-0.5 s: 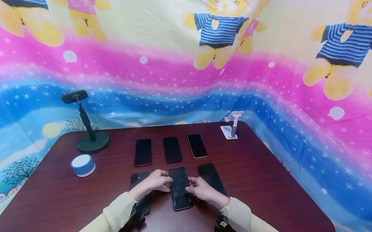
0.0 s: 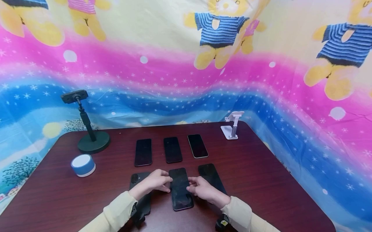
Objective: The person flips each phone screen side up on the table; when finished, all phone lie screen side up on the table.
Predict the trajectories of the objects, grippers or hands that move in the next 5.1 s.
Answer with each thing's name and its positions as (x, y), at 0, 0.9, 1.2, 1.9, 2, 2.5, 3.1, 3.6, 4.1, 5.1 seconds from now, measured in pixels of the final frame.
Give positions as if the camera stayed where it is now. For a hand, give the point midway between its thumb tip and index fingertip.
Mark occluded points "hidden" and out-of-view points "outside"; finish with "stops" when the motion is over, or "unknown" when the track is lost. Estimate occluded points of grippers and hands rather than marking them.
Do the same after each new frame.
left hand: (167, 178) (166, 177) (162, 173) (144, 165) (139, 166) (135, 169) (136, 171) (136, 172) (136, 173) (145, 165)
right hand: (184, 183) (184, 182) (183, 179) (155, 209) (153, 211) (149, 210) (148, 209) (149, 210) (147, 209) (143, 207)

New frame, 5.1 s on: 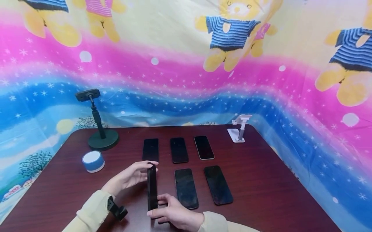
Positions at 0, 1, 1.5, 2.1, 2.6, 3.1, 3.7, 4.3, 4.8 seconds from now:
black smartphone: (152, 190) (155, 190) (158, 190) (157, 192) (151, 192) (145, 191) stops
left hand: (153, 164) (155, 167) (156, 167) (150, 172) (144, 172) (135, 174) (135, 177) stops
right hand: (150, 205) (151, 196) (155, 181) (159, 185) (157, 181) (152, 181) (152, 184) stops

